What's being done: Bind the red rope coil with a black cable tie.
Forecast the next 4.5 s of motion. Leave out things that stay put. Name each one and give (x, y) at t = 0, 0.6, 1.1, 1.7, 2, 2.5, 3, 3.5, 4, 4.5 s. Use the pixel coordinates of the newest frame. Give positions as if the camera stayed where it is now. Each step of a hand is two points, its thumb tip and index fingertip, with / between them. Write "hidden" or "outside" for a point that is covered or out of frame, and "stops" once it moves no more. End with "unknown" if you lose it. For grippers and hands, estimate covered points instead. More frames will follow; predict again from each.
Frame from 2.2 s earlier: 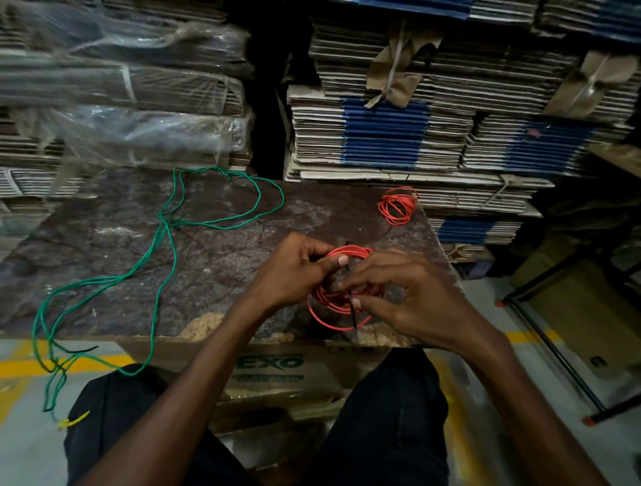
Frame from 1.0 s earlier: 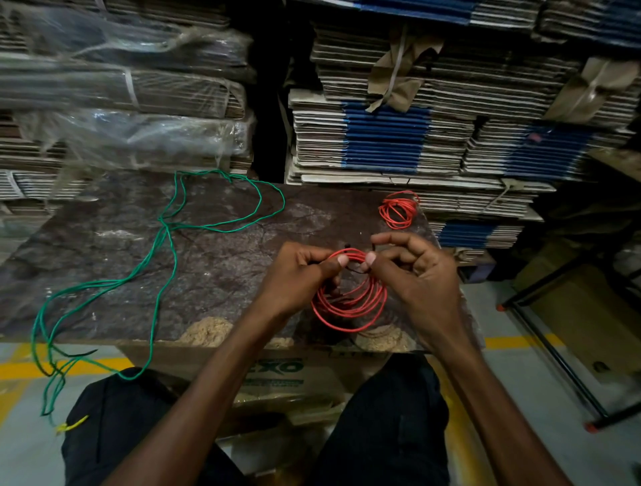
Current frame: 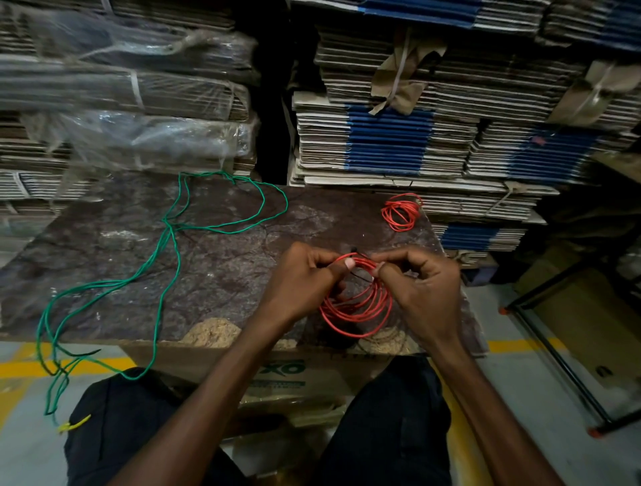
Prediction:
red rope coil: (356, 295) (357, 305) (356, 308) (358, 311) (348, 302) (348, 307) (336, 280) (348, 286) (353, 260) (379, 250)
black cable tie: (355, 253) (359, 263) (367, 271) (368, 265) (357, 266) (362, 253) (355, 222) (364, 233) (361, 230) (380, 196)
left hand: (350, 259)/(354, 273) (358, 268)/(343, 286) (359, 274)/(335, 287) (359, 275)/(346, 285) (349, 264)/(346, 272) (346, 270)/(321, 288) (331, 247)/(313, 263) (342, 253)/(325, 274) (348, 230)/(336, 245) (375, 229)/(378, 239)
right hand: (378, 263)/(374, 257) (369, 263)/(363, 252) (366, 251)/(366, 248) (376, 232)/(374, 234) (359, 249)/(363, 238) (370, 228)/(379, 231) (346, 240)/(350, 221) (356, 230)/(359, 232) (362, 230)/(367, 229) (404, 239)/(397, 229)

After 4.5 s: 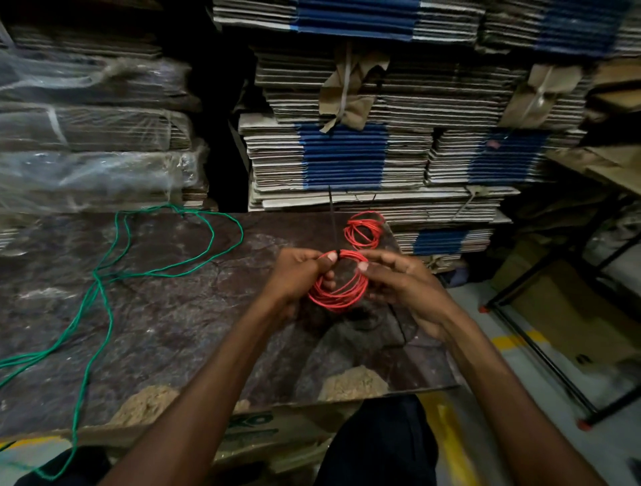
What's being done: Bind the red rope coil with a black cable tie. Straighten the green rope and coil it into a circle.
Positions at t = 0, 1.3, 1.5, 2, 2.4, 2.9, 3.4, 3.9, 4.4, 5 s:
red rope coil: (339, 281) (322, 251) (324, 248) (323, 232) stops
green rope: (98, 286) (98, 286) (98, 286) (98, 286) (98, 286) (98, 286) (104, 306) (165, 292) (189, 271) (180, 285)
left hand: (332, 257)/(336, 269) (305, 246)/(300, 240) (311, 260)/(308, 247) (309, 250)/(300, 224) (276, 250)/(265, 216) (107, 299)/(86, 261) outside (40, 400)/(33, 362) (119, 342)/(106, 307) (86, 346)/(79, 306)
right hand: (361, 269)/(355, 256) (331, 256)/(324, 238) (330, 261)/(326, 250) (320, 237)/(329, 238) (311, 243)/(316, 219) (181, 288)/(186, 259) (63, 390)/(77, 354) (200, 306)/(205, 293) (215, 275)/(214, 258) (144, 318)/(157, 293)

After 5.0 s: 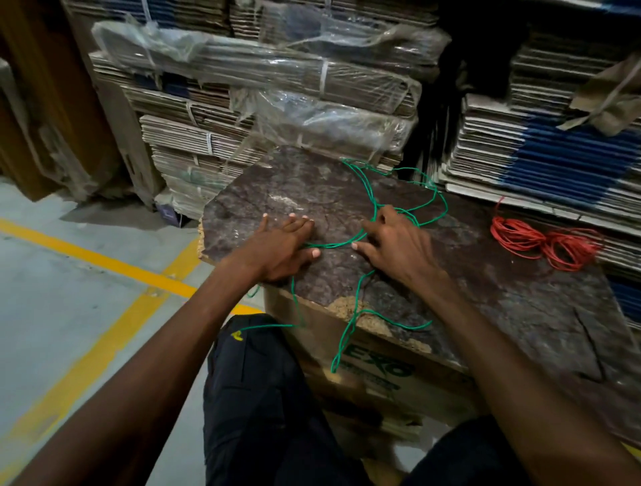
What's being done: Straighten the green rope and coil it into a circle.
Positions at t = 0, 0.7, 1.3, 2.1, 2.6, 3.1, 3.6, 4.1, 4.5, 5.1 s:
green rope: (367, 233) (372, 239) (374, 265) (431, 241) (418, 231) (442, 240) (438, 250) (406, 251) (417, 230) (440, 268)
left hand: (317, 249)/(314, 218) (255, 246)/(258, 239) (306, 228)/(325, 244) (367, 174)/(377, 179) (393, 176)/(402, 185) (365, 221)/(369, 230) (365, 239)/(364, 255) (286, 126)/(298, 122) (320, 129)/(327, 127) (347, 225)/(348, 236)
right hand: (355, 246)/(364, 231) (283, 257)/(274, 240) (367, 202)/(363, 201) (373, 242)/(367, 264) (383, 258)/(386, 276) (438, 212)/(437, 218) (394, 177)/(395, 178) (383, 216)/(380, 222) (359, 261)/(363, 268) (411, 215)/(412, 223)

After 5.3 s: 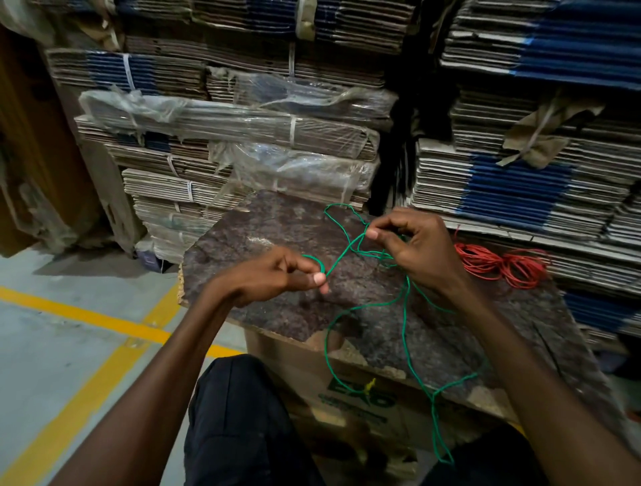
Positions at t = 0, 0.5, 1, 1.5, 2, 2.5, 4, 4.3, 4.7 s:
green rope: (403, 286) (396, 285) (356, 265) (362, 265) (373, 262) (362, 220) (365, 154) (362, 212) (361, 242)
left hand: (322, 280)/(325, 295) (305, 251)/(304, 265) (268, 175)/(278, 175) (339, 248)/(341, 260) (309, 235)/(302, 258) (254, 205)/(262, 219) (252, 184)/(259, 189) (274, 199)/(283, 209) (292, 199)/(305, 211)
right hand: (369, 231)/(369, 234) (359, 239)/(361, 249) (341, 296)/(354, 307) (373, 275)/(364, 273) (387, 249)/(385, 245) (400, 172)/(397, 170) (380, 118)/(392, 118) (362, 201)/(376, 188) (342, 209)/(340, 182)

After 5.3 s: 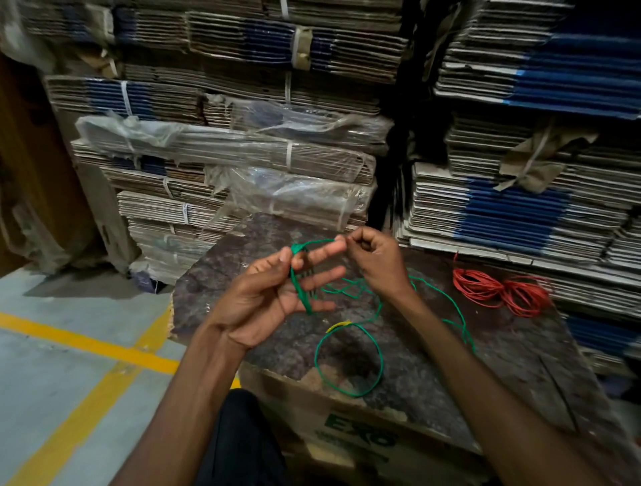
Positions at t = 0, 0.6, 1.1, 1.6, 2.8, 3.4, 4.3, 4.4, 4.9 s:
green rope: (356, 293) (331, 314) (335, 306) (349, 266) (322, 262) (320, 266) (349, 276) (346, 278) (305, 263)
left hand: (306, 255)/(309, 270) (314, 180)/(317, 190) (322, 242)/(319, 254) (302, 253)/(292, 275) (254, 230)/(256, 245) (251, 241)/(253, 257) (252, 248)/(257, 259) (257, 246)/(261, 260) (278, 234)/(287, 250)
right hand: (337, 238)/(342, 246) (320, 295)/(314, 290) (330, 290)/(329, 275) (350, 231)/(350, 223) (335, 219)/(336, 211) (320, 244)/(328, 244) (397, 237)/(398, 249) (383, 230)/(390, 231) (310, 269)/(309, 262)

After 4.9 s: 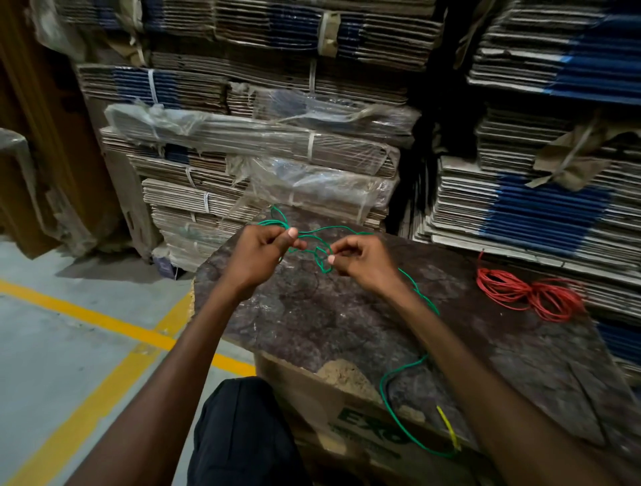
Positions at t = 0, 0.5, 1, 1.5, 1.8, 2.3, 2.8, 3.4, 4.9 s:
green rope: (325, 256) (337, 258) (348, 247) (351, 271) (352, 267) (365, 265) (339, 245) (327, 265) (363, 273)
left hand: (300, 225)/(308, 242) (291, 220)/(291, 244) (264, 183)/(267, 200) (248, 143)/(262, 162) (310, 192)/(313, 214) (326, 251)/(321, 280) (288, 231)/(292, 264) (231, 180)/(247, 194) (272, 234)/(270, 255)
right hand: (330, 262)/(329, 255) (338, 224)/(346, 232) (325, 270)/(341, 286) (347, 286)/(357, 301) (353, 279)/(357, 290) (392, 229)/(399, 238) (350, 215)/(383, 238) (329, 298)/(340, 298) (432, 228)/(430, 219)

